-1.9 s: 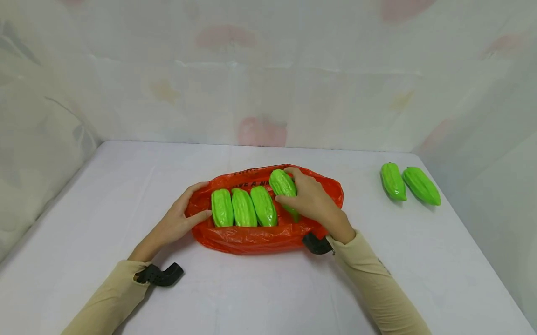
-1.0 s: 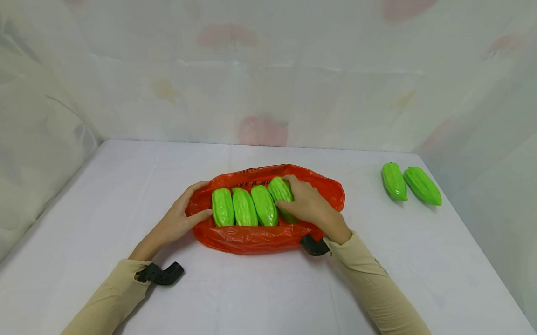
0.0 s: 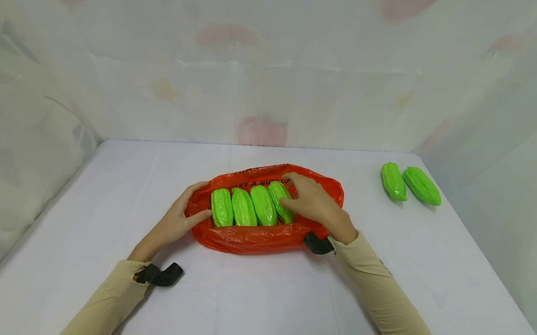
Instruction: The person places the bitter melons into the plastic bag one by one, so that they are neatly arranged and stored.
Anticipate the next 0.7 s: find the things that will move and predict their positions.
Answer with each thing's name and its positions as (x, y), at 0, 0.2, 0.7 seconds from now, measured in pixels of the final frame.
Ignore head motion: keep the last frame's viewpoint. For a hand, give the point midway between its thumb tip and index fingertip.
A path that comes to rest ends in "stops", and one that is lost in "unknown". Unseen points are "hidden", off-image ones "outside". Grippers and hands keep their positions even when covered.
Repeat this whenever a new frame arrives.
right hand: (275, 190) (276, 187) (283, 178)

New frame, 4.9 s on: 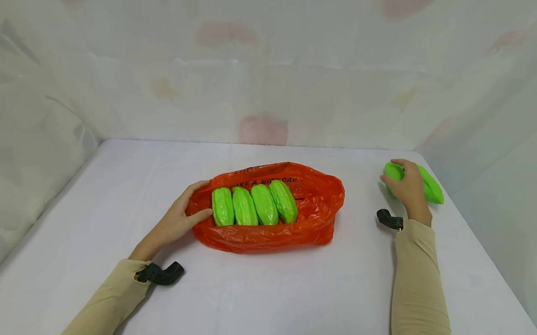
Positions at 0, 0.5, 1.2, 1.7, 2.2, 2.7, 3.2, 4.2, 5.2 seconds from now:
green bitter melon: (394, 180) (391, 178) (384, 178) (382, 177) (378, 174) (375, 170) (371, 166) (362, 160) (346, 162)
right hand: (384, 169) (382, 171) (375, 172) (372, 172) (367, 168) unknown

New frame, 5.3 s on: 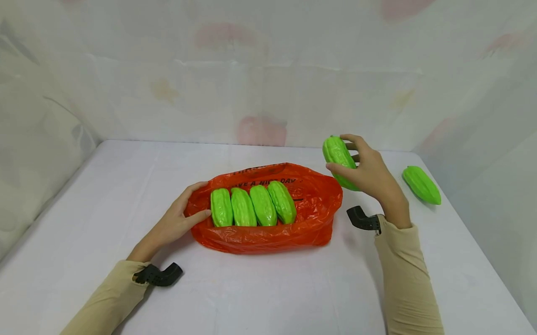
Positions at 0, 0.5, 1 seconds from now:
green bitter melon: (341, 163) (331, 166) (318, 169)
right hand: (330, 151) (319, 153) (304, 157)

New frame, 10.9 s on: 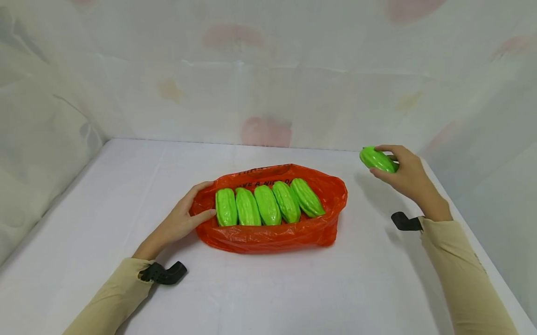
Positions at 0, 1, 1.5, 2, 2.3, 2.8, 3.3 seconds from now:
green bitter melon: (379, 161) (354, 159) (339, 162) (321, 170) (310, 178) (298, 191) (289, 208)
right hand: (371, 160) (345, 159) (329, 164) (311, 172) (299, 182) (286, 195) (278, 211)

